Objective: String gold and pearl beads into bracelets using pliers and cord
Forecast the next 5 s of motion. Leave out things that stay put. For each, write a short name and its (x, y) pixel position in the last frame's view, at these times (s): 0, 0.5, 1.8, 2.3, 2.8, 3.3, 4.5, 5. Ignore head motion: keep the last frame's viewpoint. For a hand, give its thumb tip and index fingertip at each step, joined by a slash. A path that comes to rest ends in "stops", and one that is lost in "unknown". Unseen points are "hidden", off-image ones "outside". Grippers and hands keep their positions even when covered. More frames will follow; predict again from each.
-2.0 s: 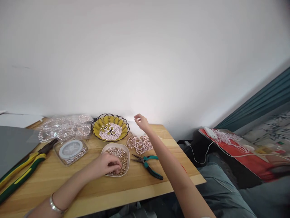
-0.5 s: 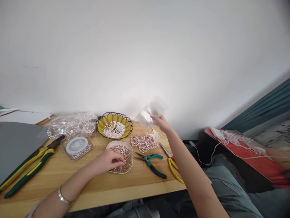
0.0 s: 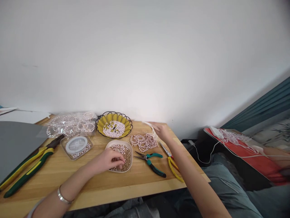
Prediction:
stack of clear plastic bags: (152, 127) (144, 135) (145, 134) (145, 134) (143, 135) (143, 135) (146, 131) (157, 125)
left hand: (124, 162)/(124, 166) (124, 163)/(124, 167) (123, 164)/(124, 167) (120, 151)/(121, 154) (114, 147)/(111, 150) (108, 139)/(106, 144) stops
right hand: (149, 127)/(148, 126) (143, 134)/(142, 130) (95, 123)/(91, 120) (151, 131)/(147, 127) (145, 136)/(145, 131) (149, 128)/(149, 125) (145, 139)/(142, 132) (157, 126)/(157, 126)

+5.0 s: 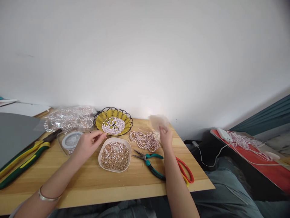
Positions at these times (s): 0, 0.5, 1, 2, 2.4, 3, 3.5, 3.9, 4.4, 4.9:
stack of clear plastic bags: (159, 124) (160, 115) (174, 114) (157, 113) (129, 98) (90, 118) (71, 133) (64, 140) (57, 147) (99, 135)
bundle of white cord: (154, 129) (154, 129) (154, 129) (154, 129) (143, 132) (188, 135) (166, 131) (165, 131) stops
left hand: (105, 135)/(104, 140) (110, 136)/(110, 129) (109, 137)/(110, 131) (149, 112)/(147, 111) (128, 104)/(119, 106) (93, 124)/(90, 124) (78, 140)/(77, 139) unknown
right hand: (159, 125)/(159, 125) (160, 118)/(162, 116) (172, 112)/(171, 111) (154, 116)/(153, 114) (143, 127)/(143, 126) (182, 117)/(182, 119) (163, 121)/(164, 121) (146, 113)/(146, 114) (123, 128)/(124, 131) (127, 135)/(130, 137)

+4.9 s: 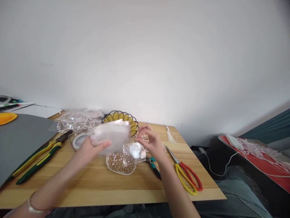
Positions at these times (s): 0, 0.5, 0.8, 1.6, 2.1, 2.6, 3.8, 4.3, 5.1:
stack of clear plastic bags: (110, 136) (123, 141) (121, 144) (95, 169) (101, 165) (101, 165) (100, 166) stops
left hand: (111, 142)/(108, 140) (123, 144)/(122, 138) (121, 149)/(122, 141) (89, 172)/(86, 160) (93, 165)/(84, 147) (101, 163)/(80, 144) (96, 166)/(92, 157) (97, 164)/(86, 152) (98, 165)/(87, 150)
right hand: (135, 138)/(138, 140) (129, 136)/(135, 122) (125, 143)/(124, 138) (101, 171)/(102, 169) (105, 173)/(110, 158) (106, 172)/(107, 162) (100, 178)/(108, 160) (102, 175)/(107, 164) (103, 171)/(102, 166)

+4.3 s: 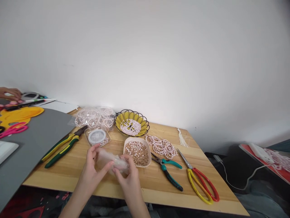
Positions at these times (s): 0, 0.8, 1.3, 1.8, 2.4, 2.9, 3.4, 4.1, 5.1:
stack of clear plastic bags: (112, 162) (112, 162) (113, 164) (110, 165) (110, 162) (108, 163) (108, 157) (106, 160) (108, 163)
left hand: (110, 158)/(100, 146) (111, 159)/(101, 144) (110, 163)/(104, 146) (107, 165)/(100, 155) (109, 162)/(100, 150) (107, 151)/(96, 153) (103, 147)/(97, 144) (104, 160)/(97, 152) (108, 168)/(109, 162)
right hand: (115, 169)/(119, 159) (115, 165)/(114, 160) (116, 167)/(115, 162) (118, 166)/(122, 156) (115, 168)/(123, 153) (117, 168)/(118, 161) (119, 155)/(117, 155) (117, 163)/(123, 151) (128, 156)/(123, 156)

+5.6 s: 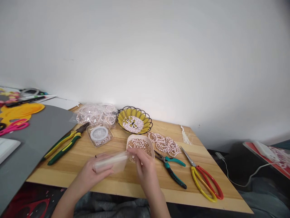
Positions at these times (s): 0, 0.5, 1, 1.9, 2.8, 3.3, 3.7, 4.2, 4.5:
stack of clear plastic bags: (111, 162) (112, 164) (113, 164) (113, 168) (111, 166) (111, 166) (111, 166) (112, 160) (111, 162)
single clear plastic bag: hidden hidden (130, 158) (138, 143) (159, 142) (128, 142) (123, 148) hidden hidden
left hand: (110, 168)/(113, 159) (111, 169)/(113, 160) (113, 171)/(114, 162) (113, 167)/(116, 169) (110, 166)/(114, 165) (111, 166)/(116, 163) (110, 166)/(115, 163) (109, 164)/(107, 151) (111, 164)/(105, 145)
right hand: (137, 155)/(126, 153) (131, 156)/(123, 153) (138, 151)/(131, 148) (153, 132)/(149, 128) (172, 131)/(167, 133) (145, 132)/(141, 133) (139, 139)/(135, 142) (129, 145)/(124, 152) (140, 147)/(125, 146)

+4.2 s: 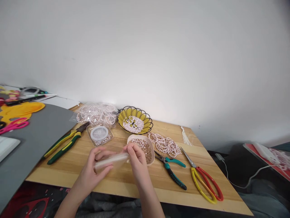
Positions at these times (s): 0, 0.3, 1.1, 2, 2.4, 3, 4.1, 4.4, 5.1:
stack of clear plastic bags: (111, 160) (111, 162) (104, 161) (156, 119) (153, 122) (153, 125) stops
left hand: (109, 164)/(106, 151) (111, 164)/(105, 145) (108, 161)/(112, 158) (107, 169)/(107, 163) (108, 171)/(108, 165) stops
right hand: (129, 145)/(124, 152) (140, 147)/(125, 146) (119, 159)/(116, 148) (158, 116)/(158, 117) (155, 116)/(155, 116) (158, 128)/(157, 126) (163, 126)/(164, 125) (163, 126)/(164, 125) (161, 126)/(161, 125)

